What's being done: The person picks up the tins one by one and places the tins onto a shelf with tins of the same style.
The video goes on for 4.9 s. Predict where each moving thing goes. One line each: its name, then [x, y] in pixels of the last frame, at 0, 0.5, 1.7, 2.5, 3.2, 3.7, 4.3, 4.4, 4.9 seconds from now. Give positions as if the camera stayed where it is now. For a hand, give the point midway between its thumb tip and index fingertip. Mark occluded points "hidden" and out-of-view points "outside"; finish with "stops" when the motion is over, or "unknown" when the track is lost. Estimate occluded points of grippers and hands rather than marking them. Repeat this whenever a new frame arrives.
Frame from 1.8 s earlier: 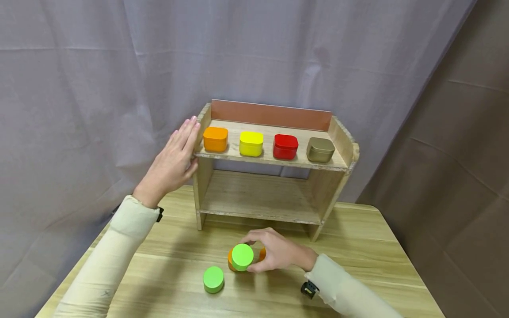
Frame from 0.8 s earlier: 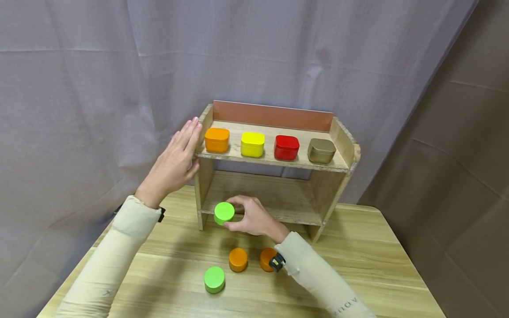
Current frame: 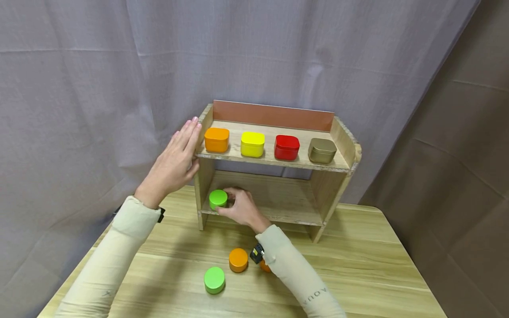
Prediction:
right hand: [226, 201] [224, 201] [234, 201] [252, 242] [250, 259] [248, 259] [248, 259] [248, 258] [249, 255]

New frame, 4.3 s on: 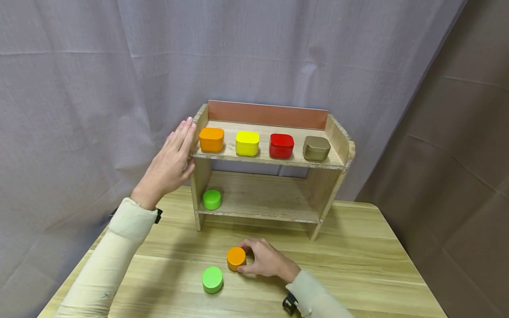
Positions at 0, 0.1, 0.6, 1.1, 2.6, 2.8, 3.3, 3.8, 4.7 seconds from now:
round orange tin: [236, 259] [236, 258] [237, 254] [239, 244] [242, 212] [242, 207] [243, 202] stops
right hand: [245, 258] [246, 257] [246, 254] [249, 245] [252, 212] [252, 207] [252, 203] [249, 203] [255, 202]

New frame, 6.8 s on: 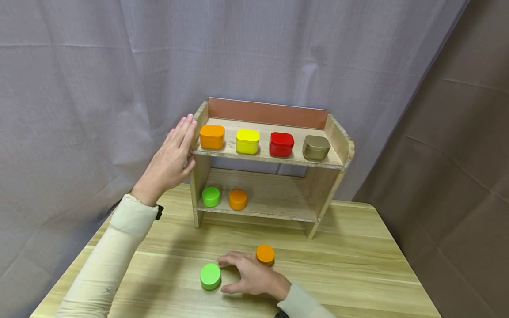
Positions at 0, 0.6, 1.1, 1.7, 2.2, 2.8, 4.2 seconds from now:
round green tin: [210, 276] [210, 276] [210, 276] [210, 276] [213, 277] [220, 271] [256, 246]
right hand: [227, 274] [222, 275] [220, 275] [220, 275] [222, 276] [230, 272] [265, 247]

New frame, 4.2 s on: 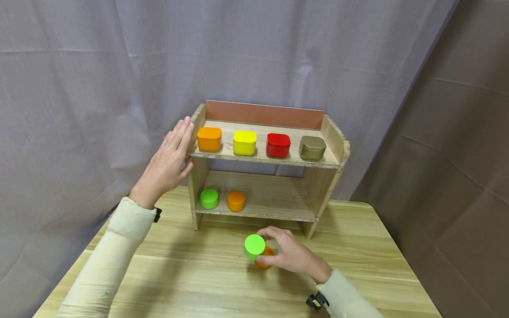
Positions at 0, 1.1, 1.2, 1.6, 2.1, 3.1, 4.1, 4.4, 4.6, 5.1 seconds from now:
round green tin: [254, 246] [267, 216] [266, 213] [266, 206] stops
right hand: [264, 248] [277, 218] [276, 215] [274, 207] [274, 204] [272, 204] [290, 218] [289, 230] [285, 239] [277, 252]

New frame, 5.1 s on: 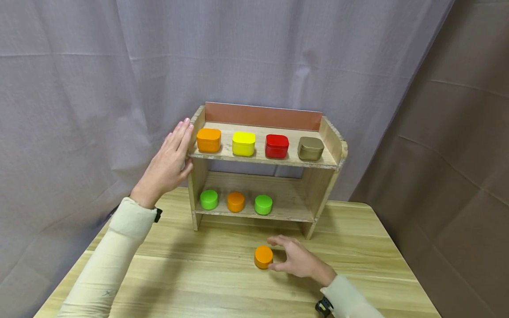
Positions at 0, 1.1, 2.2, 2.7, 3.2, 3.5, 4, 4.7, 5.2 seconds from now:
round orange tin: [263, 257] [264, 257] [276, 254] [286, 246] [292, 237] [293, 231] [293, 221] [293, 209] [292, 207]
right hand: [277, 252] [271, 255] [282, 253] [293, 245] [299, 237] [300, 231] [300, 220] [300, 208] [299, 206]

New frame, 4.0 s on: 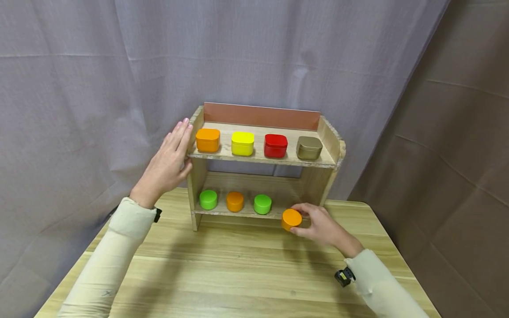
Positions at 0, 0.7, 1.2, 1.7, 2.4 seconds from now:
round orange tin: [292, 220] [292, 208] stops
right hand: [299, 220] [299, 207] stops

